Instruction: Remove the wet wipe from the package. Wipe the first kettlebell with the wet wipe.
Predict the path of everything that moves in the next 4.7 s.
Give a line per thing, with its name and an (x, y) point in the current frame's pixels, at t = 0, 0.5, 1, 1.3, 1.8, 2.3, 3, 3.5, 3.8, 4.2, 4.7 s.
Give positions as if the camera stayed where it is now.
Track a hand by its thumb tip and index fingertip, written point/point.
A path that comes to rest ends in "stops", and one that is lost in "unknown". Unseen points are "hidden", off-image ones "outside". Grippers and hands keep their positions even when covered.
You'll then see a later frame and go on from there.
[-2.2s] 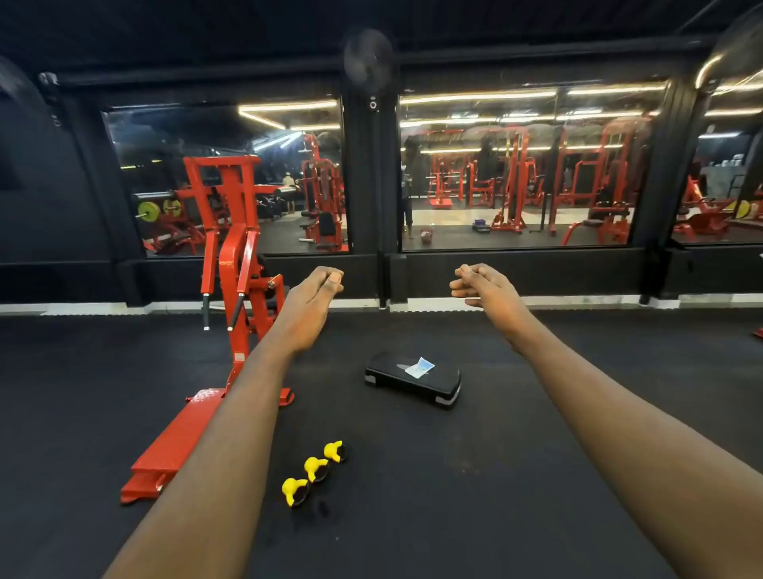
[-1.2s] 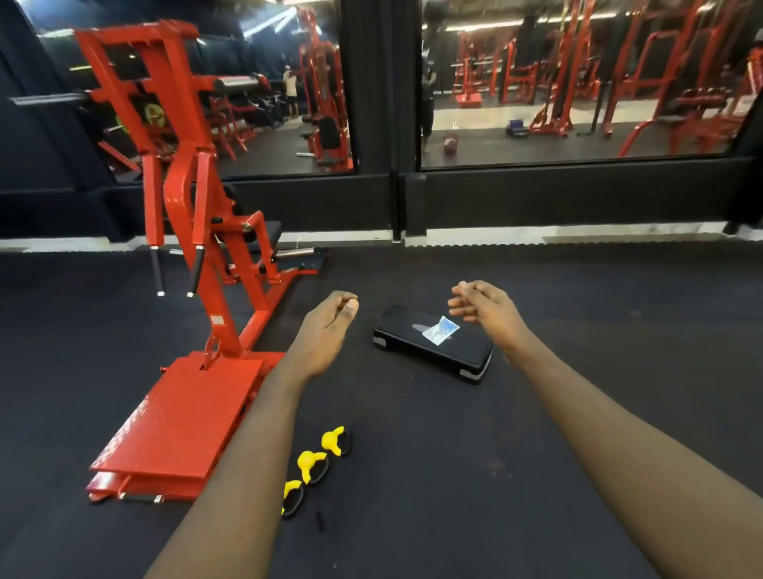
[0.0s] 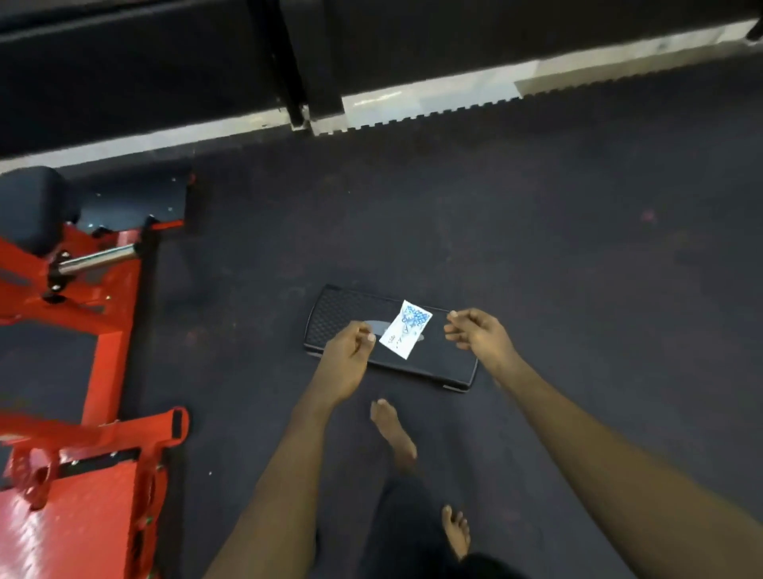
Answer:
white wet wipe: hidden hidden hidden hidden hidden (407, 329) (424, 310) (401, 230) (382, 173) (354, 176) (244, 330)
left hand: (371, 335)/(374, 331) (382, 307)/(385, 306) (391, 338)/(393, 331) (397, 340)/(401, 329) (393, 343)/(401, 336) (397, 340)/(390, 323) (411, 328)/(403, 317) (387, 228)/(386, 229) (366, 167)/(352, 167) (337, 177)/(335, 167) (217, 367)/(208, 336)
right hand: (453, 316)/(448, 323) (410, 307)/(410, 306) (409, 332)/(410, 323) (413, 331)/(404, 332) (407, 331)/(405, 328) (412, 324)/(408, 322) (430, 308)/(425, 302) (406, 225)/(405, 225) (394, 167)/(392, 167) (358, 165)/(350, 161) (226, 327)/(243, 332)

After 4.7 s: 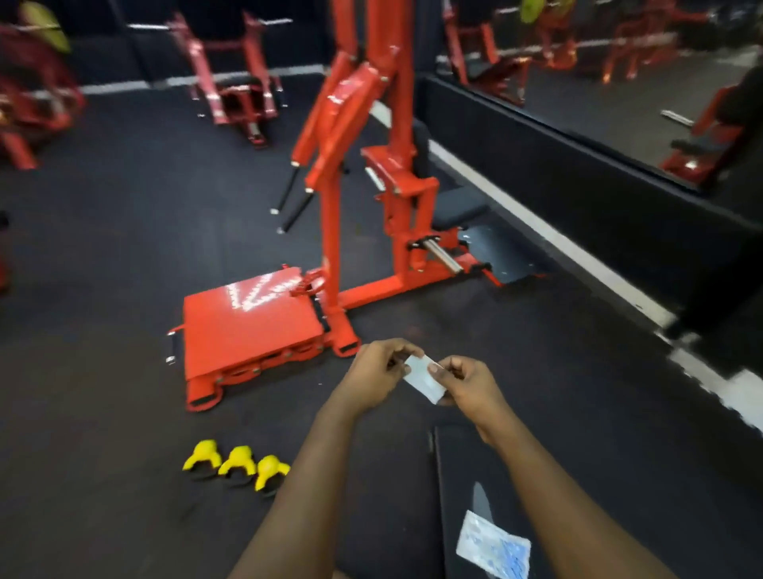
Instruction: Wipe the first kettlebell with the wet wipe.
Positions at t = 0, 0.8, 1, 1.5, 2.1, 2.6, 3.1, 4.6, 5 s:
white wet wipe: (424, 377) (81, 334) (33, 348) outside (43, 379) (87, 407) (205, 483) (188, 471) (189, 484)
left hand: (394, 369)/(413, 356) (47, 350)/(54, 330) outside/(2, 344) outside (53, 387)/(25, 385) (133, 407)/(121, 411) (229, 487)/(226, 492) (201, 472)/(200, 476) (204, 478)/(204, 480)
right hand: (422, 364)/(423, 377) (84, 330)/(91, 332) (30, 342)/(36, 345) outside (29, 389)/(40, 383) (82, 408)/(83, 402) (202, 484)/(200, 481) (183, 473)/(183, 473) (185, 483)/(185, 483)

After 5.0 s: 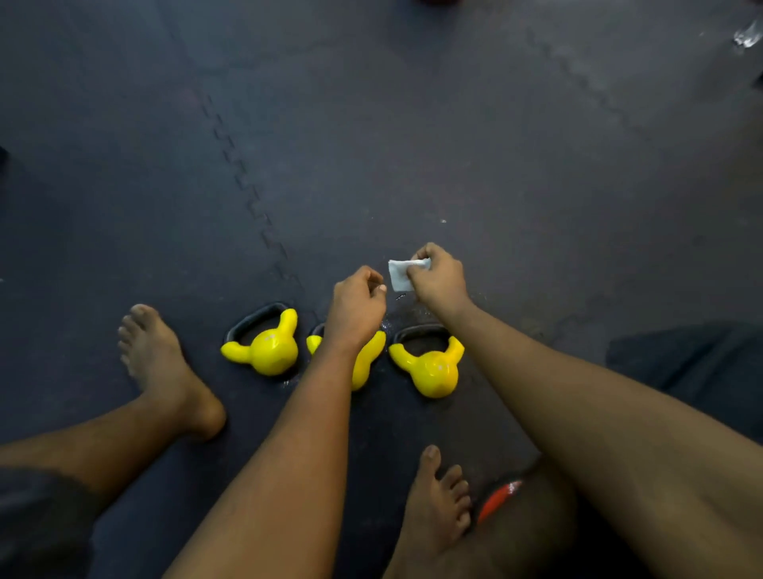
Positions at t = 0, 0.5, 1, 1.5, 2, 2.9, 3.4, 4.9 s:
white wet wipe: (407, 273) (471, 312) (492, 333) (493, 352) (465, 339) (461, 341) (462, 334) (442, 350)
yellow kettlebell with black handle: (429, 363) (429, 363) (444, 375) (448, 365) (435, 362) (433, 368) (432, 369) (427, 363)
left hand: (381, 289)/(382, 289) (409, 340)/(397, 329) (426, 359)/(413, 342) (436, 357)/(440, 333) (427, 338)/(420, 336) (425, 341)/(419, 340) (422, 341)/(418, 340) (420, 343)/(419, 322)
right hand: (417, 273)/(417, 273) (479, 315)/(481, 314) (504, 342)/(491, 328) (504, 362)/(495, 345) (459, 350)/(452, 334) (456, 350)/(450, 339) (465, 351)/(453, 334) (446, 381)/(432, 344)

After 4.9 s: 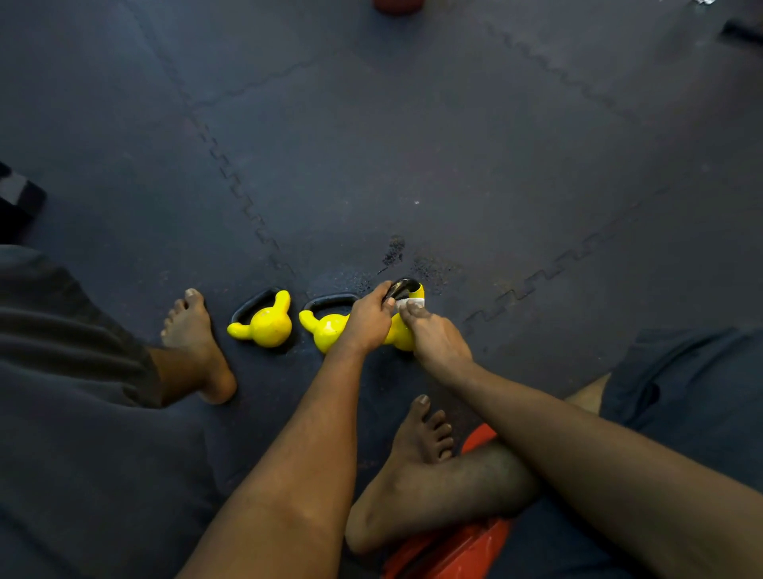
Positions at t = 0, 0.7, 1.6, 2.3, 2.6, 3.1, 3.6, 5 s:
white wet wipe: (411, 306) (413, 300) (430, 302) (425, 305) (414, 307) (415, 316) (417, 305) (426, 310)
right hand: (417, 332)/(404, 302) (419, 324)/(407, 294) (425, 310)/(420, 295) (409, 333)/(411, 302) (410, 327)/(411, 302) (413, 327)/(413, 310) (428, 314)/(417, 296) (413, 314)/(418, 306)

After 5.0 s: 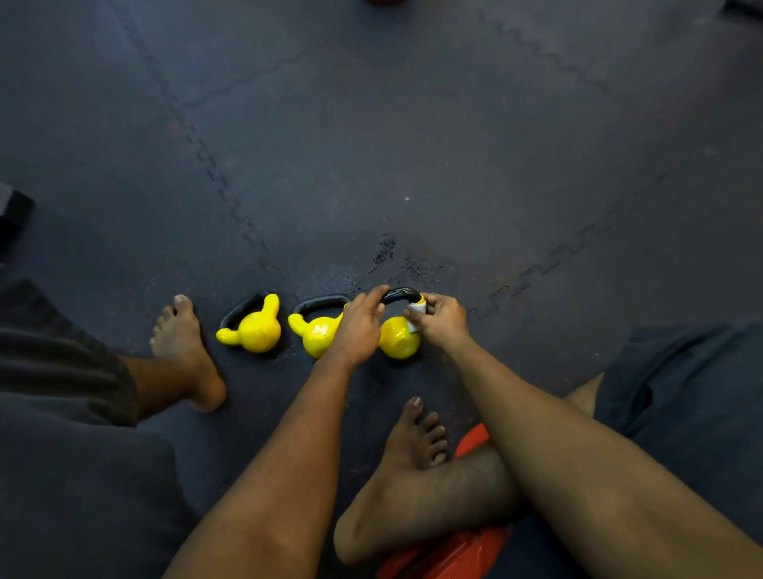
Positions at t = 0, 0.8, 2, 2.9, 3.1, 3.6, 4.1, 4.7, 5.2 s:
right hand: (403, 315)/(408, 306) (400, 315)/(405, 304) (397, 305)/(411, 296) (395, 312)/(401, 298) (400, 306)/(412, 296) (415, 303)/(423, 289) (407, 309)/(417, 304) (402, 310)/(411, 302) (398, 315)/(405, 301)

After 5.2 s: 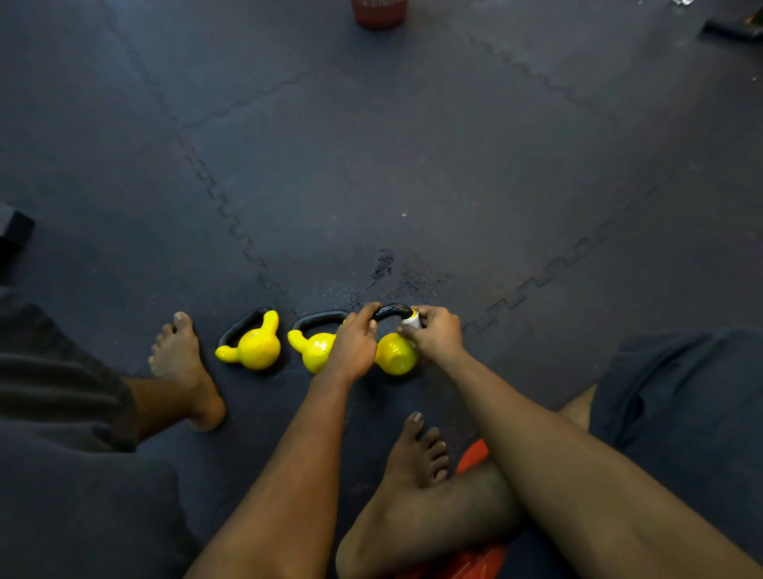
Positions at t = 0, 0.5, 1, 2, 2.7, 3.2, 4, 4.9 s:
white wet wipe: (412, 320) (420, 318) (420, 323) (422, 322) (439, 344) (433, 351) (445, 351) (428, 320)
yellow kettlebell with black handle: (396, 343) (403, 343) (401, 345) (402, 347) (404, 354) (401, 359) (408, 358) (406, 352)
left hand: (372, 322)/(379, 306) (388, 321)/(394, 306) (385, 325)/(387, 322) (389, 320)/(393, 314) (399, 327)/(391, 329) (396, 337)/(392, 337) (412, 331)/(407, 327) (396, 322)/(394, 321)
right hand: (397, 330)/(404, 316) (411, 328)/(421, 304) (413, 328)/(411, 312) (420, 322)/(419, 311) (426, 339)/(423, 330) (426, 354)/(418, 344) (438, 353)/(431, 344) (426, 325)/(427, 311)

